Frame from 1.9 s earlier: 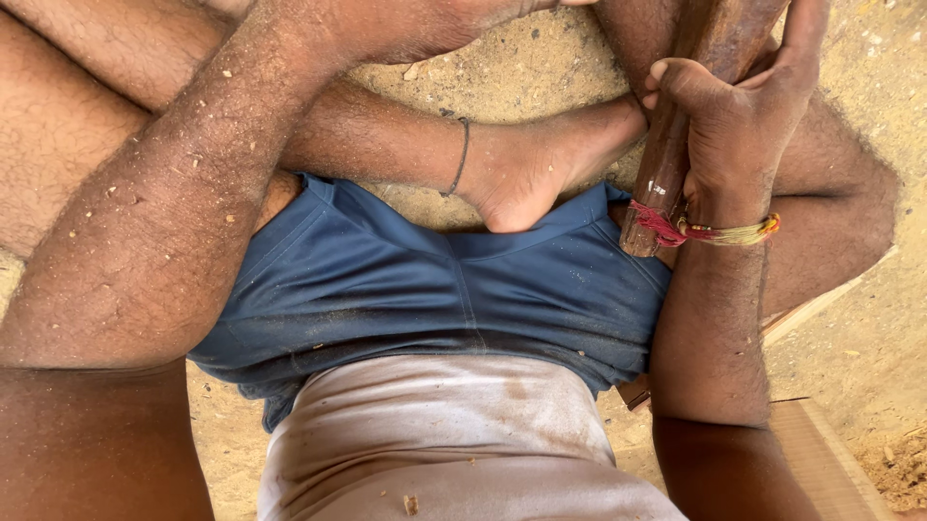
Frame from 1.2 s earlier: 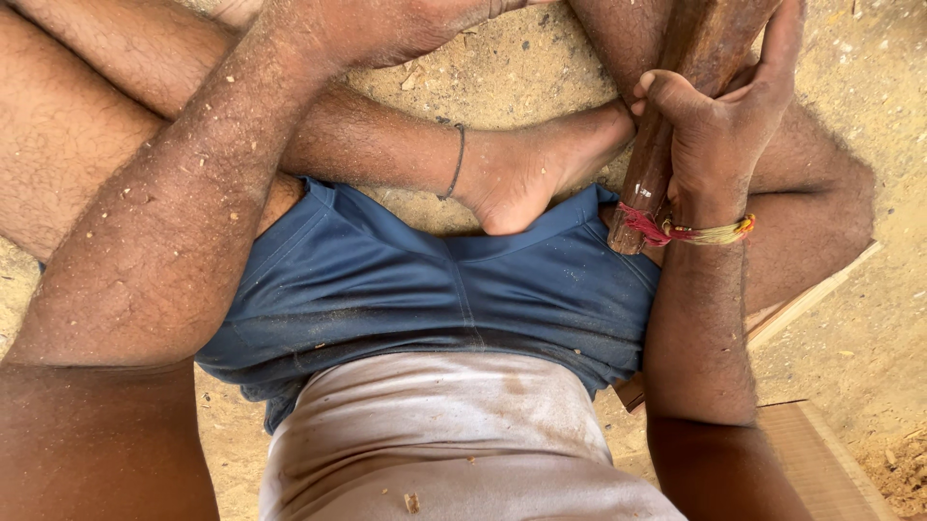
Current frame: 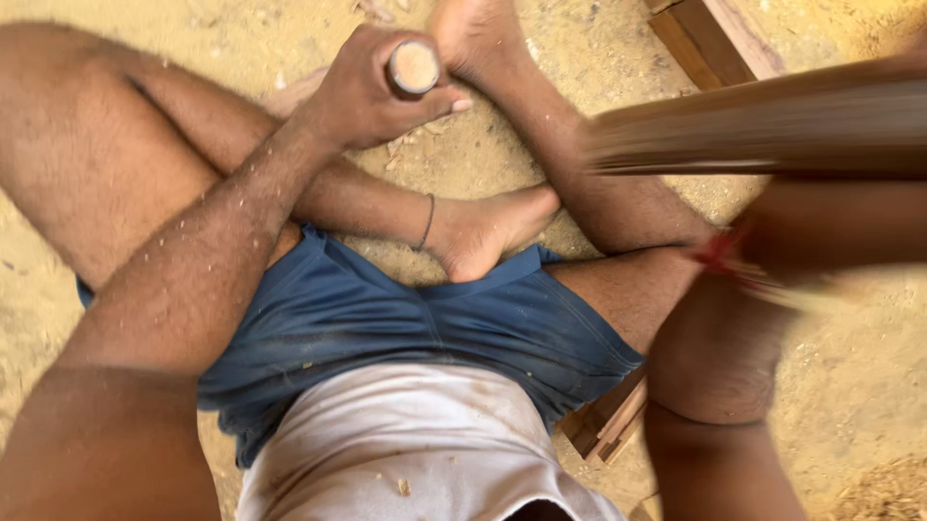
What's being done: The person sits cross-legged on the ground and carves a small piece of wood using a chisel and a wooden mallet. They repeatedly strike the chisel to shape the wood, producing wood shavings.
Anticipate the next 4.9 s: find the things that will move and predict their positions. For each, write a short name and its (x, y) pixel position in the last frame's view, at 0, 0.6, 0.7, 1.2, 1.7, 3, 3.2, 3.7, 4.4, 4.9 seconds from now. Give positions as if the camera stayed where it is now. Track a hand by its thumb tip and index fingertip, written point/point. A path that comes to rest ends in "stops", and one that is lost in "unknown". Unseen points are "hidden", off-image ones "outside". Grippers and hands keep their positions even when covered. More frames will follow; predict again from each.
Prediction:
wooden mallet: (840, 123) (813, 92) (490, 59) (595, 47) (575, 75) (573, 70) (575, 69) (602, 64) (773, 102) (541, 61)
wooden-handled chisel: (411, 71) (411, 60) (409, 54) (394, 19) (435, 32) (435, 31) (432, 33) (423, 36) (417, 38) (413, 39)
left hand: (463, 102)/(436, 89) (457, 98)/(436, 74) (452, 86)/(432, 57) (455, 56)/(420, 46) (479, 69)/(452, 50) (484, 44)/(464, 56) (481, 34)/(464, 50) (475, 42)/(454, 64) (475, 38)/(453, 48) (464, 57)/(448, 35)
right hand: (600, 132)/(661, 45) (626, 117)/(690, 21) (591, 122)/(615, 30) (552, 154)/(593, 82) (548, 156)/(594, 74) (547, 157)/(591, 68) (546, 155)/(593, 65) (567, 145)/(642, 61) (678, 117)/(796, 51) (582, 107)/(605, 22)

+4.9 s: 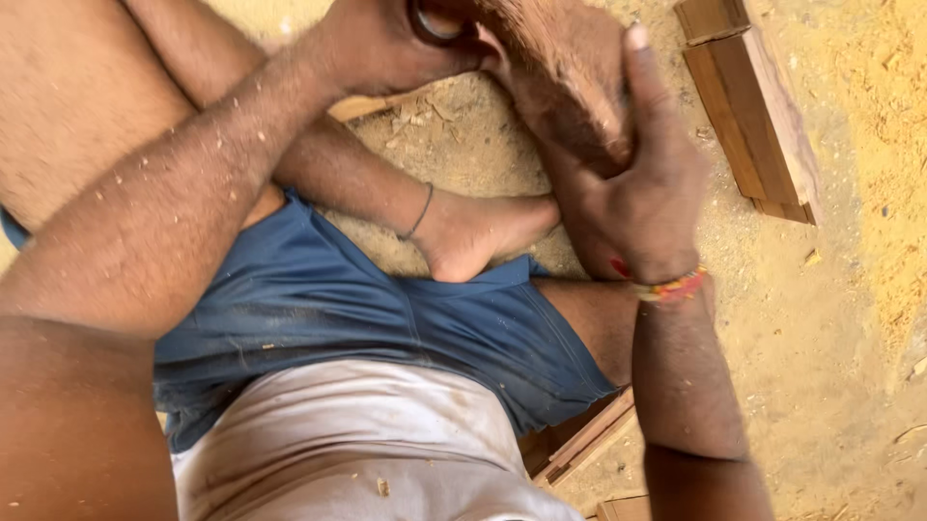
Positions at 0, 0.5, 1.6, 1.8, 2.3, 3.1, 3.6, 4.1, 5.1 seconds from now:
wooden mallet: (572, 80) (837, 151) (630, 87) (622, 83) (601, 94) (598, 93) (596, 96) (774, 118) (681, 99)
wooden-handled chisel: (437, 25) (420, 22) outside (396, 23) (458, 9) (465, 15) (465, 14) (462, 11) outside
left hand: (489, 56)/(474, 29) (472, 74)/(439, 56) outside outside (503, 50)/(488, 34) (511, 46)/(485, 46) (516, 38)/(486, 45) (509, 35)/(478, 39) (473, 38)/(443, 22)
right hand: (601, 135)/(652, 55) (631, 139)/(719, 41) (569, 158)/(587, 118) (562, 163)/(579, 124) (553, 157)/(577, 112) (554, 154)/(577, 108) (551, 154)/(579, 109) (676, 126)/(741, 87) (583, 142)/(645, 65)

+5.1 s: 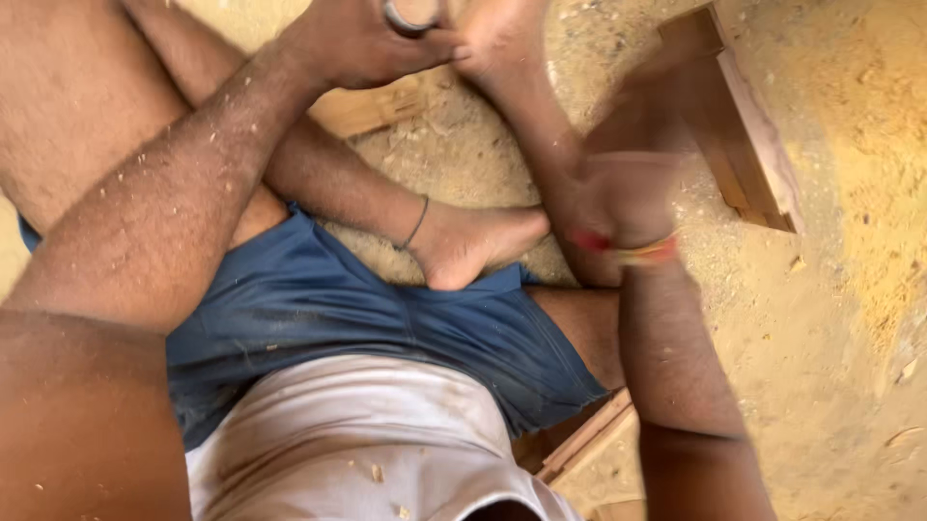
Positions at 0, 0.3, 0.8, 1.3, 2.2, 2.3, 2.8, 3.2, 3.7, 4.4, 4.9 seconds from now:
wooden mallet: (652, 109) (792, 85) (598, 49) (608, 121) (607, 90) (604, 91) (603, 85) (604, 88) (606, 85) (601, 88) (598, 92)
wooden-handled chisel: (411, 16) (391, 35) (360, 10) outside outside outside (417, 6) (421, 7) outside (432, 14) (435, 5)
left hand: (459, 58)/(432, 45) (448, 74)/(418, 64) (422, 19)/(400, 26) (453, 17)/(437, 7) (468, 46)/(440, 31) (464, 49)/(438, 36) (466, 50)/(441, 35) (469, 57)/(444, 40) (470, 30)/(440, 21) (481, 59)/(448, 40) (480, 55)/(447, 41)
right hand: (564, 151)/(616, 79) (673, 94)/(764, 33) (563, 124)/(611, 56) (565, 159)/(561, 151) (554, 150)/(554, 133) stops

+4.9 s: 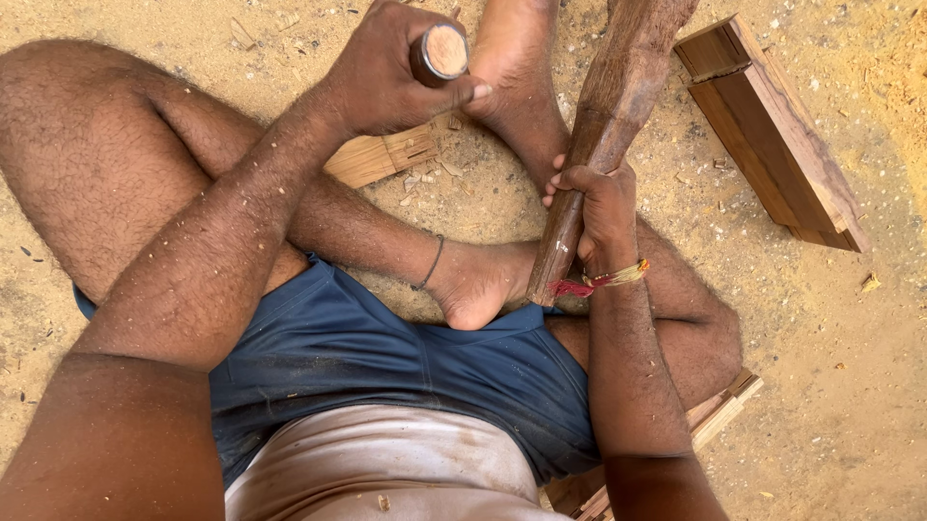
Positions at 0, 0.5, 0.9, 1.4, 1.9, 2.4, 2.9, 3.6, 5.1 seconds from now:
wooden mallet: (608, 116) (676, 106) (694, 74) (483, 61) (517, 64) (678, 80) (697, 91) (672, 78) (602, 92)
wooden-handled chisel: (437, 56) (424, 46) (406, 44) (378, 61) (374, 45) outside (488, 47) (492, 59) (488, 63)
left hand: (483, 98)/(452, 86) (463, 88)/(441, 54) (450, 86)/(428, 77) (433, 89)/(420, 70) (420, 83)/(404, 82) (482, 20)/outside (524, 89)/(507, 21) (528, 101)/(509, 49) (520, 98)/(502, 50)
right hand: (563, 175)/(571, 153) (589, 170)/(647, 115) (624, 150)/(702, 61) (556, 159)/(591, 61) (572, 107)/(616, 35) (589, 172)/(653, 102) (628, 172)/(666, 123) (618, 153)/(657, 92) (595, 172)/(631, 95)

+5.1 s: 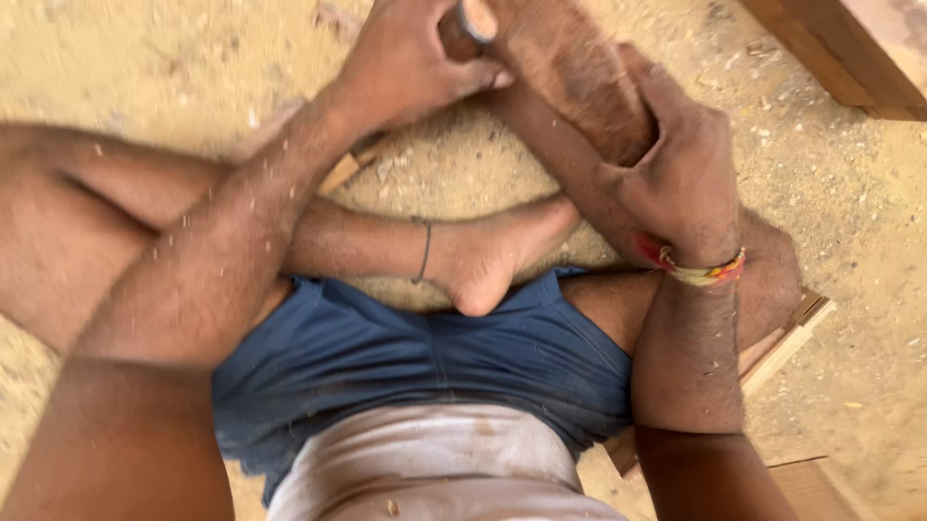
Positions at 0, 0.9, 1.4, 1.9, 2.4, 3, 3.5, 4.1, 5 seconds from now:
wooden mallet: (587, 87) outside stops
wooden-handled chisel: (463, 35) (348, 31) outside outside outside outside outside outside outside
small notched wood piece: (322, 162) (322, 162) (346, 168) (326, 60) outside outside outside outside (339, 36)
left hand: (509, 70)/(479, 11) (446, 61)/(432, 40) (424, 104)/(409, 131) (335, 108)/outside outside (256, 14)/outside (318, 55)/outside (355, 64)/outside (363, 99)/outside
right hand: (617, 140)/(650, 36) (503, 164)/(526, 95) (570, 109)/(567, 118) (631, 29)/(614, 25) outside outside outside (534, 21)/(538, 33) (491, 62)/(481, 52)

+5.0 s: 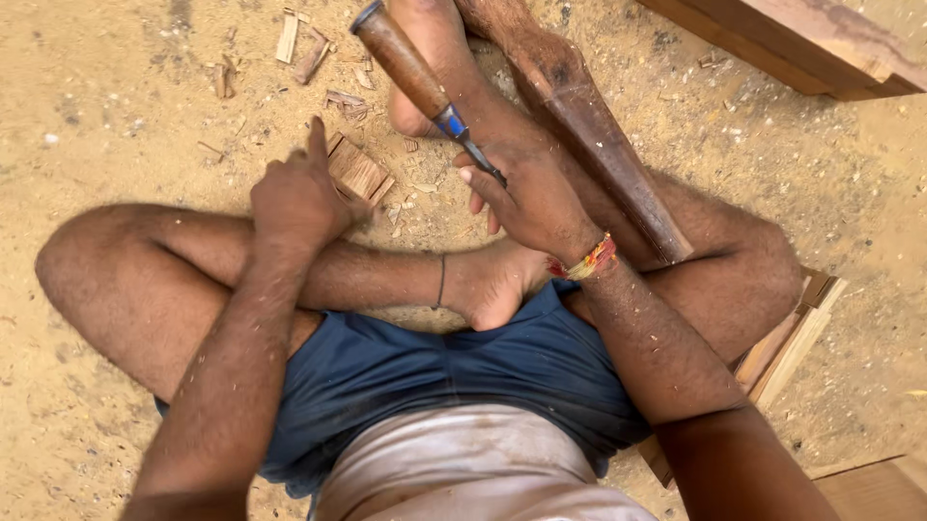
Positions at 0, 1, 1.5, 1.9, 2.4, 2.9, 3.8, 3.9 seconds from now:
wooden mallet: (577, 113) (578, 91) (723, 151) (493, 92) (591, 84) (461, 129) (528, 100) (462, 129)
wooden-handled chisel: (426, 94) (379, 68) (405, 81) (373, 76) (404, 89) (379, 103) (418, 91) (405, 101)
small notched wood piece: (348, 179) (330, 223) stops
left hand: (376, 216)/(309, 115) (426, 85)/(394, 57) (444, 109)/(409, 58) (415, 93)/(389, 76) (447, 108)/(400, 55) (429, 104)/(392, 73) (441, 105)/(409, 89) (437, 108)/(403, 65)
right hand: (461, 178)/(455, 170) (575, 148)/(629, 81) (720, 118)/(753, 54) (525, 182)/(547, 93) (575, 136)/(606, 76) (517, 193)/(508, 102) (532, 143)/(532, 46) (518, 191)/(495, 99)

